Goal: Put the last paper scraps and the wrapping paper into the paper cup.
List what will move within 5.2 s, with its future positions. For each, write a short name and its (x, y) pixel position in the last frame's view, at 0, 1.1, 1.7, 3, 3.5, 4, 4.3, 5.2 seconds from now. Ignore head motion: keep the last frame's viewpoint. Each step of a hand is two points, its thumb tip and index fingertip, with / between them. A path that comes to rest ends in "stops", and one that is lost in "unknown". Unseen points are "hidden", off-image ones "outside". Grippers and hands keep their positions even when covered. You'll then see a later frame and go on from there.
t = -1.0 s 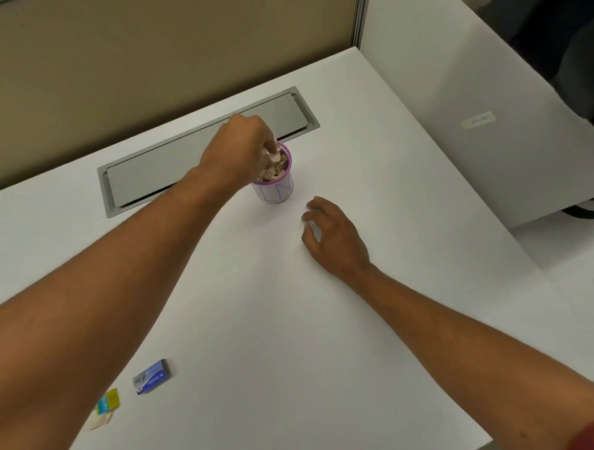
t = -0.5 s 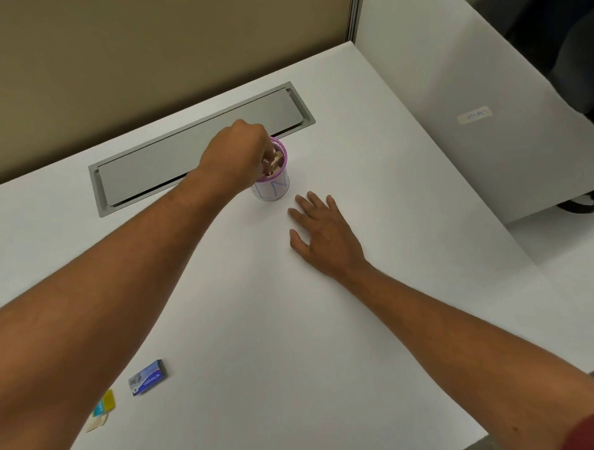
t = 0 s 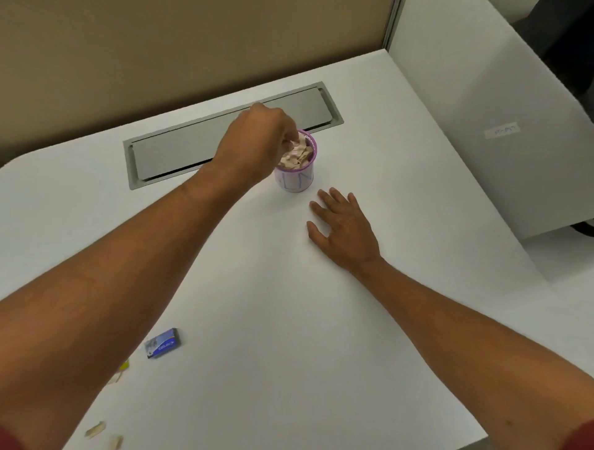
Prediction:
yellow and teal wrapper: (123, 366) (106, 371) (153, 337) (153, 337) (153, 337) (153, 337) (153, 337) (149, 302)
pile of beige paper scraps: (115, 378) (89, 387) (86, 389) (77, 432) hidden hidden hidden hidden
pinch of beige paper scraps: hidden hidden hidden hidden hidden hidden (108, 382) (254, 277)
left hand: (291, 143)/(291, 132) (104, 387)/(89, 349) (51, 342)/(54, 315) (56, 419)/(69, 394) outside/(38, 412) outside/(39, 412) outside/(49, 425) (156, 312)/(150, 295)
right hand: (312, 223)/(316, 205) (119, 381)/(112, 364) (92, 382)/(88, 352) (112, 440)/(119, 395) (95, 436)/(60, 421) (107, 427)/(102, 428) (107, 386)/(106, 377) (253, 286)/(246, 279)

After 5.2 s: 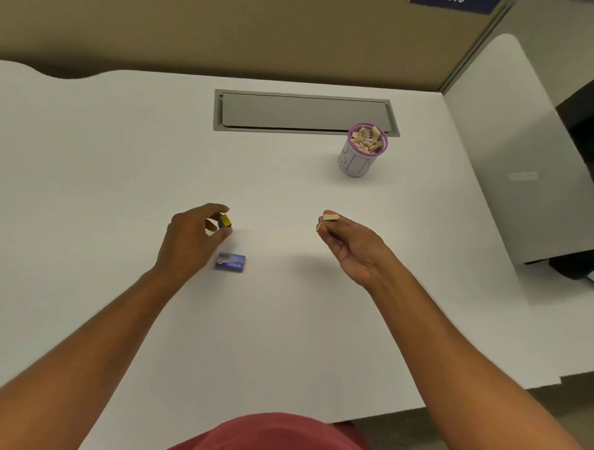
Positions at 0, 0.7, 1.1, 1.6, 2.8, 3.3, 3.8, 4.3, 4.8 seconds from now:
blue wrapper: (230, 263) (230, 263) (230, 263) (230, 263) (230, 263) (230, 263) (257, 231) (368, 137) (373, 141)
yellow and teal wrapper: (224, 221) (357, 130) (350, 130) (355, 129) hidden (357, 145) (357, 145) hidden hidden
pinch of beige paper scraps: (329, 219) (366, 136) (368, 137) (379, 125) hidden hidden hidden hidden hidden
left hand: (227, 230)/(227, 215) (363, 135)/(355, 126) (355, 135)/(348, 125) (361, 133)/(355, 123) (368, 140)/(357, 140) (274, 245)/(267, 224) (274, 238)/(268, 220) (377, 148)/(374, 130) (375, 139)/(367, 134)
right hand: (324, 227)/(324, 219) (362, 136)/(365, 132) (370, 133)/(367, 130) (379, 131)/(374, 124) (364, 195)/(375, 177) stops

